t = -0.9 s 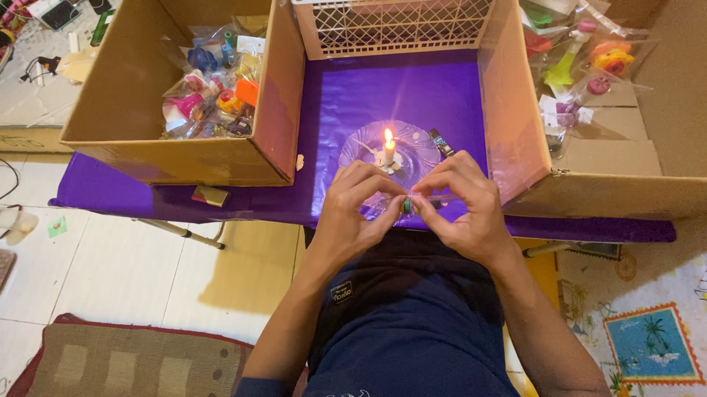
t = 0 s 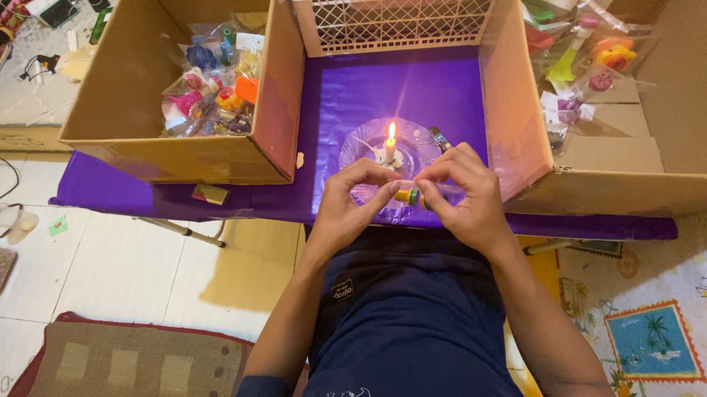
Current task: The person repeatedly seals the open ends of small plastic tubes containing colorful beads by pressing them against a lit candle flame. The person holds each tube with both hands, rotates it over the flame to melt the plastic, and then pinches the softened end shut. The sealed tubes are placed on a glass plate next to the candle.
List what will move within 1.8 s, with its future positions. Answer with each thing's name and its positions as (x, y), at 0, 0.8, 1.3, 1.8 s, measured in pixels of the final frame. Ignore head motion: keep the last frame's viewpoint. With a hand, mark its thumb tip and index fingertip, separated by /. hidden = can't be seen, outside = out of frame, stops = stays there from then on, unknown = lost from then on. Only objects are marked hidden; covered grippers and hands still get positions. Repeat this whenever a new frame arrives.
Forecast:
small clear plastic packet with colorful toy: (412, 197) (396, 173) (393, 167) (397, 165)
left hand: (402, 185)/(401, 178) (381, 152)/(382, 152) (380, 147)/(376, 149) (387, 145)/(381, 147)
right hand: (415, 179)/(416, 180) (405, 150)/(406, 151) (401, 145)/(403, 145) (405, 143)/(409, 144)

